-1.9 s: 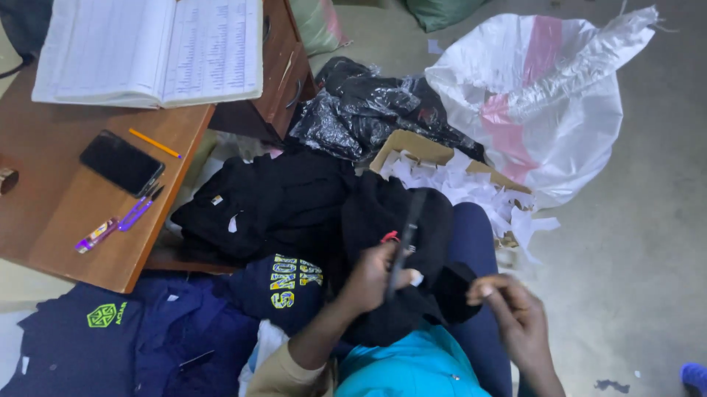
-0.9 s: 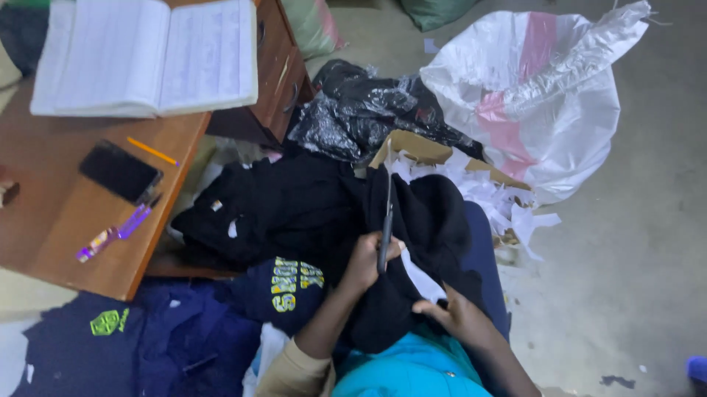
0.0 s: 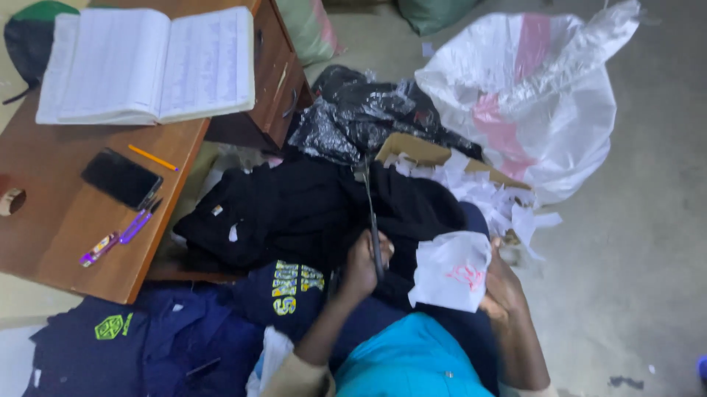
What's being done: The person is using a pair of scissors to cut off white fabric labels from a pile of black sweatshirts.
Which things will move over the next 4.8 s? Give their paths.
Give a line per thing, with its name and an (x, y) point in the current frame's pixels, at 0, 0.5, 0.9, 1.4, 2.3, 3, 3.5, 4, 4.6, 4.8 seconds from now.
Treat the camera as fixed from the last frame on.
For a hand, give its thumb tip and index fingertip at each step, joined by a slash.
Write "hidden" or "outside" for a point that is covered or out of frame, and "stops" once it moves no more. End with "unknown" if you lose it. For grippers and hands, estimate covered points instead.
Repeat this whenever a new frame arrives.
large black-handled scissors: (372, 221) (389, 213) (425, 215) (459, 217) (412, 310) (427, 300) (422, 286) (396, 309) (399, 310) (404, 308)
black sweatshirt: (411, 226) (405, 222) (404, 220) (404, 228) (413, 231) (410, 230) (411, 230) (411, 238) (393, 242) (395, 240)
white fabric label backing: (451, 271) (446, 263) (451, 267) (479, 259) (480, 262) (464, 276) (474, 266) (482, 279) (463, 293) (463, 296)
left hand: (391, 253)/(385, 245) (417, 261)/(407, 248) (439, 254)/(433, 232) (455, 266)/(456, 253) (385, 344)/(375, 336) (409, 337)/(406, 333) (393, 314)/(385, 312) (349, 333)/(349, 322) (361, 344)/(357, 341) (360, 344)/(353, 349)
right hand: (493, 240)/(470, 238) (463, 259)/(465, 265) (473, 274)/(476, 277) (419, 289)/(427, 296) (500, 247)/(488, 240) (468, 277)/(462, 281) (489, 270)/(479, 269) (480, 280)/(472, 279) (456, 306)/(453, 299) (453, 311)/(449, 301)

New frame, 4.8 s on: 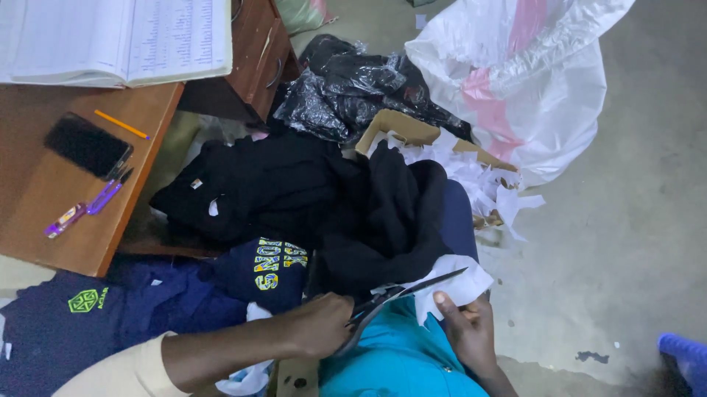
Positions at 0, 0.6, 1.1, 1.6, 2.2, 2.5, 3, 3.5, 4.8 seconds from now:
large black-handled scissors: (391, 294) (387, 287) (382, 277) (363, 244) (397, 219) (405, 289) (393, 303) (410, 289) (386, 293)
black sweatshirt: (384, 226) (379, 224) (400, 213) (442, 210) (444, 219) (437, 214) (440, 218) (434, 219) (443, 224)
white fabric label backing: (451, 283) (420, 297) (466, 275) (409, 273) (438, 275) (461, 277) (463, 276) (439, 286) (435, 316)
left hand: (346, 329)/(339, 334) (350, 313)/(339, 311) (344, 301)/(339, 288) (393, 302)/(366, 251) (400, 252)/(388, 246) (384, 328)/(374, 322) (364, 341)/(358, 337) (392, 330)/(382, 318) (349, 312)/(342, 303)
right hand: (440, 298)/(437, 288) (439, 291)/(421, 280) (485, 247)/(479, 236) (412, 283)/(426, 286) (412, 299)/(439, 268) (457, 275)/(452, 278) (457, 273)/(460, 250) (433, 295)/(435, 302) (430, 300)/(430, 304)

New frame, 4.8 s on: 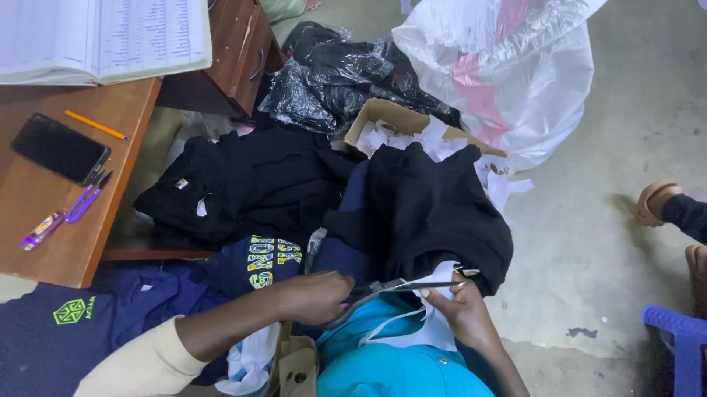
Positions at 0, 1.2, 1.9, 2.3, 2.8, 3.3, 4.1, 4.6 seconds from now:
large black-handled scissors: (381, 288) (367, 287) (297, 281) (357, 298) (352, 319) (356, 304) (384, 279) (379, 174)
black sweatshirt: (436, 215) (431, 220) (416, 225) (369, 220) (387, 217) (381, 217) (375, 214) (361, 229)
white fabric label backing: (431, 309) (418, 309) (385, 334) (430, 277) (429, 290) (410, 303) (393, 308) (449, 226)
left hand: (343, 308)/(337, 300) (327, 285)/(330, 275) (304, 312)/(316, 299) (349, 333)/(348, 325) (326, 345)/(325, 346) (339, 330)/(335, 327) (356, 313)/(349, 310) (362, 220)/(357, 196)
right hand: (425, 293)/(425, 296) (433, 272)/(429, 281) (415, 325)/(403, 317) (437, 253)/(430, 243) (432, 270)/(431, 251) (420, 285)/(421, 280) (395, 291)/(394, 283) (479, 201)/(469, 198)

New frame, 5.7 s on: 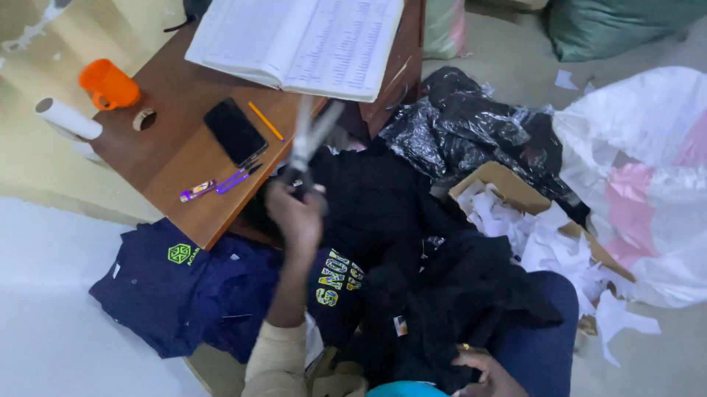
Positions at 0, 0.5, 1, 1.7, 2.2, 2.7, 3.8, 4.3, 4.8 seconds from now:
large black-handled scissors: (300, 160) (181, 152) stops
black sweatshirt: (447, 309) (449, 304) (466, 284) (467, 300) (470, 289) (499, 219) (512, 271) (495, 308) (488, 308)
left hand: (306, 195)/(295, 188) (113, 162)/(124, 149) (430, 273)/(438, 243) (396, 358)/(415, 344) (368, 294)/(376, 284) (324, 231)/(333, 186) outside outside/(409, 365) (457, 366)/(468, 338)
right hand: (459, 392)/(454, 364) (452, 360)/(451, 350) (529, 330)/(528, 313) (534, 338)/(517, 314) (584, 282)/(578, 257) (572, 211)/(573, 204) (639, 199)/(629, 186) outside/(512, 389) (579, 386)/(571, 349)

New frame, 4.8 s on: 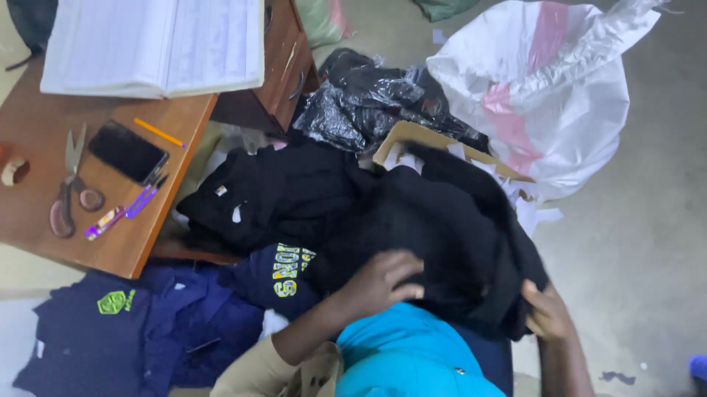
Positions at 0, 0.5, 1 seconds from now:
black sweatshirt: (436, 243) (433, 252) (433, 215)
left hand: (419, 295)/(422, 269) (298, 266)/(307, 258) (298, 202)/(302, 195)
right hand: (525, 284)/(513, 258) (540, 365)/(538, 367) (571, 229)/(526, 228)

